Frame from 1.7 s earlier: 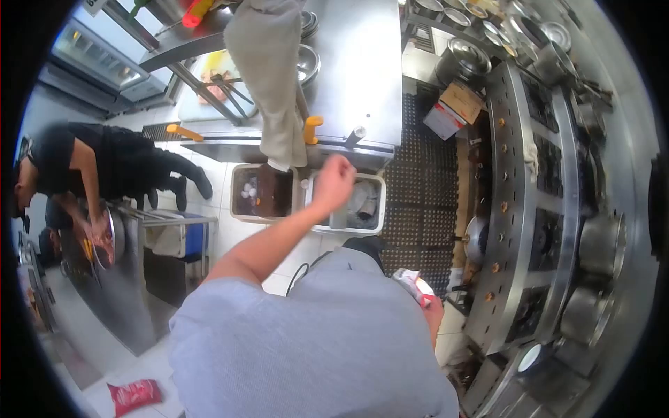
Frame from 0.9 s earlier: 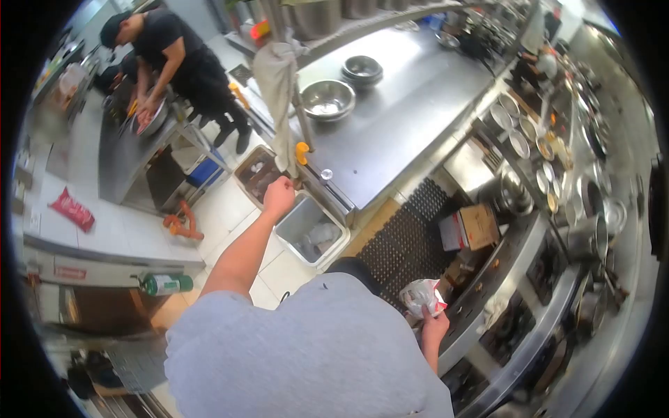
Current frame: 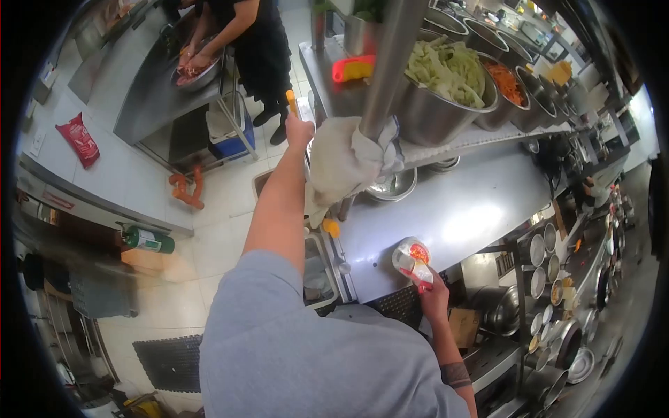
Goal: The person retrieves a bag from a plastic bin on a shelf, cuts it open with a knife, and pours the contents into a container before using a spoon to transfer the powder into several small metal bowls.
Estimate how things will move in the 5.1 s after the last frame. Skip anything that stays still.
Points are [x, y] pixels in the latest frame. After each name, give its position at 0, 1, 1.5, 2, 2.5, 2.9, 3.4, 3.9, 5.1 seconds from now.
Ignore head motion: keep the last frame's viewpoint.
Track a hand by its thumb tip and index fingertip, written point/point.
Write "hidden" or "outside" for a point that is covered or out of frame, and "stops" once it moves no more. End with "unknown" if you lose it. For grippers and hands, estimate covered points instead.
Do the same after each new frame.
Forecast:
white and red plastic bag of powder: [413, 261] [422, 241] [414, 260] [464, 307] [415, 255] [434, 249] [427, 251] [431, 253] [423, 249]
chef's knife with yellow handle: [296, 111] [260, 127] [199, 262] [486, 333] [500, 316] [488, 313] [484, 305] [478, 298] [481, 305]
left hand: [309, 119]/[300, 112] [244, 120]/[241, 114] [145, 321]/[136, 294] [475, 366]/[473, 358] [421, 293]/[423, 289] [447, 253]/[450, 251] [443, 240]/[443, 237] [447, 250]/[446, 240] [456, 238]/[448, 231]
right hand: [420, 280]/[426, 264] [432, 258]/[437, 243] [428, 284]/[427, 258] [476, 337]/[460, 333] [485, 327]/[486, 322] [480, 326]/[480, 324] [484, 316]/[478, 323] [478, 311]/[472, 316] [482, 318]/[476, 321]

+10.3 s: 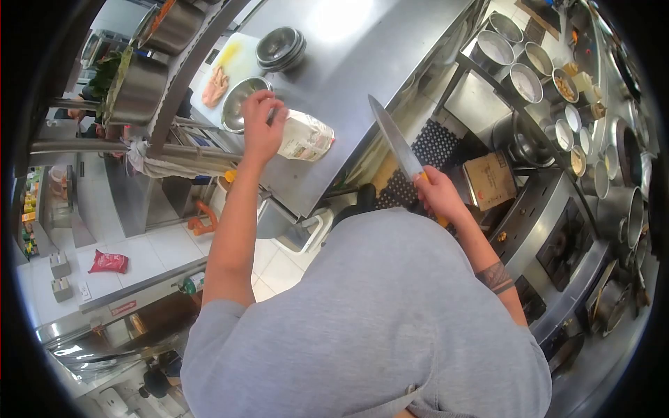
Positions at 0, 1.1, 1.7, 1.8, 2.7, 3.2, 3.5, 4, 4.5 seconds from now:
white and red plastic bag of powder: [305, 136] [308, 137] [308, 138] [310, 137] [294, 148] [292, 151] [290, 151] [311, 144] [312, 146]
chef's knife with yellow handle: [408, 160] [407, 158] [393, 148] [390, 146] [308, 138] [307, 137] [305, 123] [300, 145] [301, 148]
left hand: [286, 110]/[282, 108] [289, 123]/[288, 118] stops
right hand: [415, 173]/[417, 181] [415, 172]/[415, 178] [404, 162]/[402, 164] [400, 159]/[399, 162] [308, 145]/[312, 150] [303, 149]/[308, 154] [301, 133]/[305, 137] [296, 151]/[298, 156] [295, 152]/[295, 157]

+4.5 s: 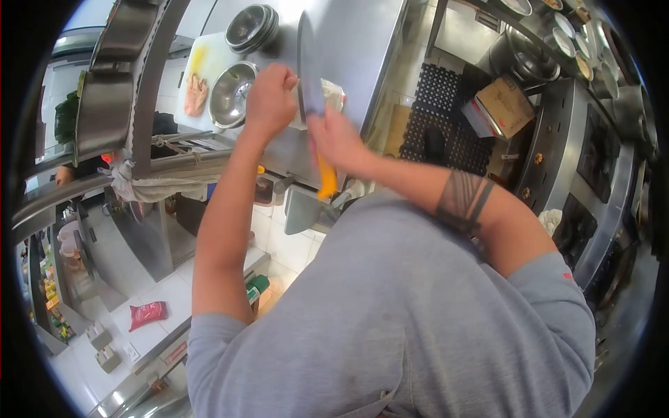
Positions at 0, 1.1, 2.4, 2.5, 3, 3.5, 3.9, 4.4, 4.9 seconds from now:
white and red plastic bag of powder: [326, 101] [307, 103] [311, 110] [314, 110] [324, 100] [323, 94] [321, 93] [305, 107] [315, 96]
chef's knife with yellow handle: [315, 106] [336, 95] [359, 65] [362, 64] [338, 83] [311, 68] [312, 72] [331, 69] [337, 77]
left hand: [291, 79]/[291, 78] [290, 79]/[288, 72] [282, 81]/[282, 77] [282, 83]/[283, 77] [282, 80]/[283, 74] [286, 79]/[286, 75] [287, 72]/[289, 69] [280, 73]/[275, 72] [281, 70]/[276, 72]
right hand: [310, 112]/[311, 118] [335, 100]/[339, 107] [376, 64]/[385, 75] [377, 62]/[386, 73] [340, 78]/[343, 91] [318, 79]/[321, 92] [318, 84]/[322, 97] [336, 70]/[340, 81] [342, 77]/[347, 91]

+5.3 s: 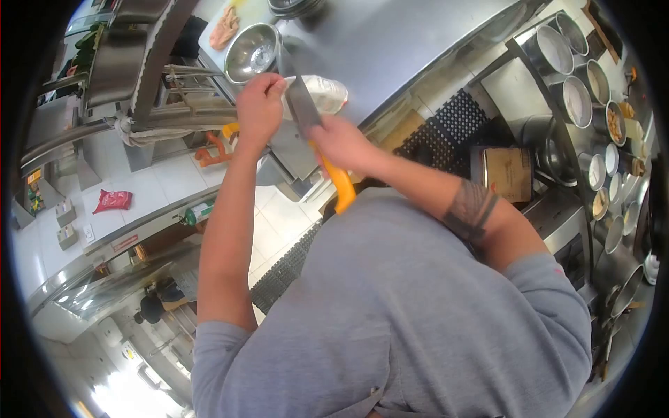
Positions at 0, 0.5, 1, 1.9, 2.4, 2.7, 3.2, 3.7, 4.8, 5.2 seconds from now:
white and red plastic bag of powder: [320, 96] [319, 92] [316, 97] [309, 97] [297, 100] [297, 100] [297, 100] [297, 100] [396, 52] [542, 16]
chef's knife with yellow handle: [310, 123] [292, 105] [288, 136] [275, 117] [301, 146] [281, 175] [275, 183] [256, 171] hidden hidden
small scrap of plastic bag: hidden hidden hidden [263, 77] [192, 174] [223, 202] [290, 182] hidden hidden hidden
left hand: [279, 79]/[278, 78] [275, 80]/[273, 79] [275, 83]/[274, 81] [257, 71]/[258, 71] [188, 175]/[190, 172] [218, 204]/[221, 202] [287, 186]/[290, 188] [271, 224]/[274, 225] [399, 71]/[391, 45] [543, 33]/[537, 8]
right hand: [308, 125]/[307, 134] [291, 114]/[289, 121] [283, 136]/[282, 143] [267, 125]/[265, 130] [309, 150]/[321, 146] [274, 179]/[290, 180] [259, 184]/[272, 187] [278, 157]/[287, 154] [478, 137]/[486, 118] [550, 52]/[565, 28]

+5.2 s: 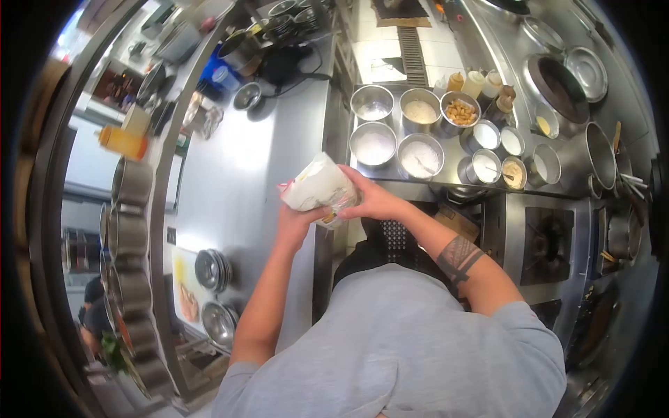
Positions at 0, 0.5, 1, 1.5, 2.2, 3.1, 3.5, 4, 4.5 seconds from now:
white and red plastic bag of powder: [319, 188] [350, 114] [363, 100] [370, 98] [366, 104] [381, 85] [366, 72] [364, 82] [366, 79]
left hand: [327, 207]/[313, 182] [351, 116]/[348, 106] [368, 92]/[365, 91] [378, 85]/[379, 89] [370, 89]/[365, 94] [367, 83]/[373, 70] [365, 81]/[364, 67] [356, 94]/[355, 79] [349, 88]/[348, 85]
right hand: [341, 215]/[340, 164] [354, 114]/[359, 117] [371, 93]/[360, 108] [384, 86]/[366, 100] [379, 89]/[368, 104] [381, 71]/[378, 87] [364, 69]/[362, 58] [365, 59]/[366, 62] [369, 52]/[369, 55]

